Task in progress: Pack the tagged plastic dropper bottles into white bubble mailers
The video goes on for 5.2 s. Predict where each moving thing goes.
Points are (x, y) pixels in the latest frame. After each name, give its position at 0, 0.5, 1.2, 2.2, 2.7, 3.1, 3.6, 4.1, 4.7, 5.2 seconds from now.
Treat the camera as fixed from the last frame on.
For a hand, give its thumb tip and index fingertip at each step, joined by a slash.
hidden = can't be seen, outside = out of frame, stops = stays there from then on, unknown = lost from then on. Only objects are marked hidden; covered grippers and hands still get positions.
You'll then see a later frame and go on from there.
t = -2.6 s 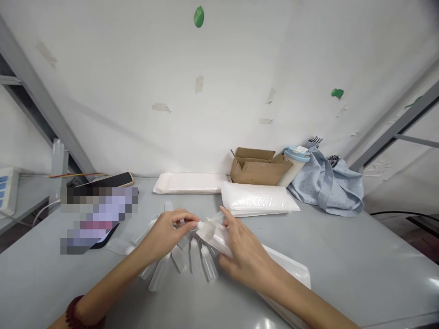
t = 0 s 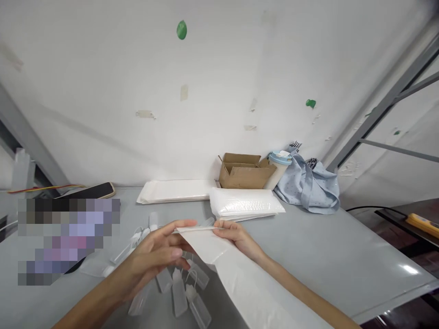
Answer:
white bubble mailer: (250, 283) (260, 209) (247, 194) stops
white bubble mailer: (176, 190) (176, 190) (181, 188) (160, 174) (188, 234) (202, 238) (216, 252) (236, 221) (237, 221) (234, 228)
bunch of plastic dropper bottles: hidden hidden hidden hidden hidden hidden hidden hidden (205, 256) (195, 243)
left hand: (189, 243)/(198, 225) (210, 197)/(193, 213) (191, 197)/(184, 192) (146, 179)/(158, 175) (162, 248)/(186, 241) (160, 219)/(161, 196) (186, 249)/(171, 258) (200, 292)/(209, 253) (218, 268)/(228, 236) (198, 246)/(206, 240)
right hand: (213, 229)/(215, 229) (221, 224)/(212, 241) (241, 205)/(234, 213) (232, 207)/(225, 222) (189, 293)/(201, 217) (208, 268)/(201, 224) (206, 273)/(191, 244) (230, 227)/(225, 206) (228, 226)/(222, 207) (226, 235)/(217, 214)

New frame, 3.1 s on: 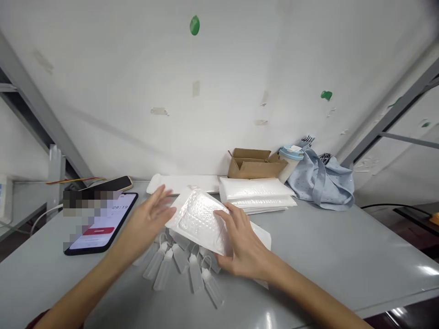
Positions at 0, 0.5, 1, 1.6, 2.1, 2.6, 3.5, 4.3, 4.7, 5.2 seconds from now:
white bubble mailer: (214, 228) (228, 241) (247, 213) (248, 214) (245, 220) (237, 233) (238, 234) (250, 219) (242, 222) (237, 237)
bunch of plastic dropper bottles: hidden hidden hidden (217, 246) (208, 233) (173, 209) (178, 213) hidden hidden hidden
tagged plastic dropper bottle: hidden hidden hidden hidden hidden (195, 241) (195, 241) (197, 244) (180, 200) hidden
left hand: (176, 209)/(175, 188) (201, 237)/(188, 244) (215, 275)/(222, 241) (230, 257)/(238, 228) (211, 236)/(217, 230) (185, 200)/(183, 200) (186, 203)/(184, 208) (196, 250)/(209, 248) (176, 201)/(165, 197) (195, 221)/(206, 229)
right hand: (220, 256)/(214, 215) (219, 260)/(205, 232) (241, 219)/(237, 199) (239, 218)/(234, 199) (237, 226)/(229, 206) (230, 240)/(218, 221) (228, 241)/(218, 220) (239, 214)/(239, 198) (233, 227)/(230, 204) (228, 248)/(219, 224)

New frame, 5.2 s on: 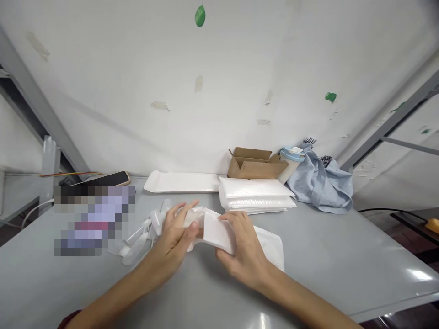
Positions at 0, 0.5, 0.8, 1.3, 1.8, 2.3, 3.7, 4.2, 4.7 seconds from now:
white bubble mailer: (235, 238) (237, 231) (234, 235) (240, 248) (244, 251) (239, 247) (231, 250) (242, 244) (241, 244)
tagged plastic dropper bottle: (156, 222) (155, 219) (161, 202) (197, 226) hidden hidden hidden hidden hidden
tagged plastic dropper bottle: (174, 253) (174, 253) (174, 253) (184, 246) (192, 241) hidden hidden hidden hidden
left hand: (194, 220)/(204, 228) (162, 215)/(159, 213) (163, 196)/(153, 194) (197, 229)/(203, 233) (207, 248)/(205, 251) (197, 227)/(194, 221) (204, 238)/(205, 236) (188, 241)/(194, 235) (203, 254)/(219, 241)
right hand: (226, 248)/(218, 224) (226, 235)/(222, 216) (224, 242)/(217, 220) (219, 246)/(213, 231) (213, 256)/(209, 227) (219, 256)/(211, 223) (219, 251)/(207, 240) (233, 243)/(219, 232) (234, 251)/(219, 253)

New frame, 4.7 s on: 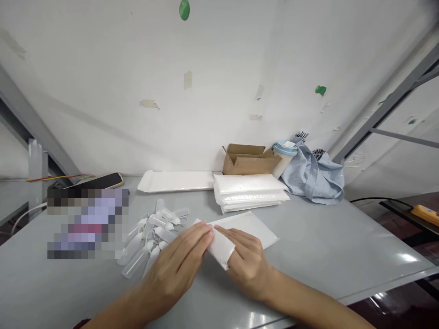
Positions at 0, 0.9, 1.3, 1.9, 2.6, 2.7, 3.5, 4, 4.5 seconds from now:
white bubble mailer: (235, 238) (329, 80) (255, 186) (255, 178) stops
white bubble mailer: (177, 181) (177, 181) (177, 181) (179, 180) (164, 176) (169, 176) (194, 221) (218, 250) (230, 221)
left hand: (198, 250)/(212, 237) (224, 147)/(222, 155) (226, 178)/(226, 179) (193, 189)/(190, 186) (167, 181)/(168, 185) (163, 189)/(165, 191) (176, 218)/(177, 205) unknown
right hand: (227, 245)/(213, 248) (224, 239)/(228, 242) (243, 198)/(232, 186) (258, 191)/(246, 186) (232, 207)/(226, 205) (226, 213)/(221, 205) (210, 252)/(207, 207) (207, 272)/(194, 226) (220, 230)/(212, 206)

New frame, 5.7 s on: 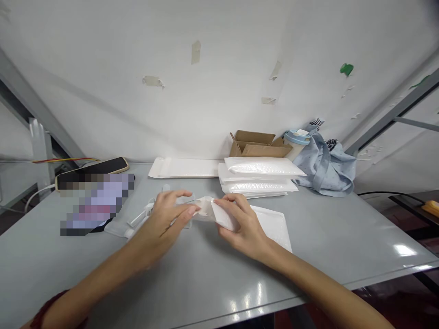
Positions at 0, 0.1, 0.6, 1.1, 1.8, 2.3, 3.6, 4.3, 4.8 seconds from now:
white bubble mailer: (244, 222) (244, 220) (241, 218) (251, 226) (249, 231) (250, 233) (242, 234) stops
tagged plastic dropper bottle: hidden (181, 222) (183, 199) hidden hidden hidden hidden hidden hidden
left hand: (191, 212)/(199, 209) (189, 220)/(195, 211) (178, 198)/(171, 186) (198, 214)/(199, 219) (185, 226)/(198, 224) (196, 228)/(202, 233) (171, 209)/(188, 205) (177, 221)/(189, 227) (178, 225)/(188, 223)
right hand: (224, 224)/(215, 203) (224, 221)/(216, 200) (222, 223)/(218, 196) (220, 223)/(217, 200) (216, 245)/(209, 204) (223, 253)/(212, 203) (218, 254)/(203, 213) stops

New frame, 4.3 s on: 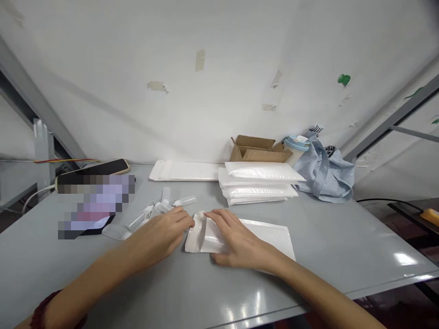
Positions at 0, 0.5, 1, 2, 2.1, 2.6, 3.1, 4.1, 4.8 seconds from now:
white bubble mailer: (240, 239) (240, 238) (239, 239) (239, 256) (238, 258) (236, 253) (231, 234) (235, 213) (224, 233)
tagged plastic dropper bottle: (184, 222) (180, 227) (196, 230) hidden hidden hidden hidden hidden hidden
left hand: (176, 225)/(187, 231) (176, 229)/(187, 227) (197, 231)/(205, 228) (198, 237)/(201, 241) (200, 235)/(203, 245) (180, 213)/(186, 212) (168, 203)/(173, 200) (150, 198)/(141, 201) (194, 229)/(201, 194)
right hand: (216, 259)/(203, 215) (216, 257)/(203, 216) (216, 261)/(201, 220) (221, 221)/(228, 234) (220, 222)/(226, 234) (214, 236)/(215, 216) (223, 253)/(214, 207) (233, 226)/(233, 198) (231, 244)/(215, 210)

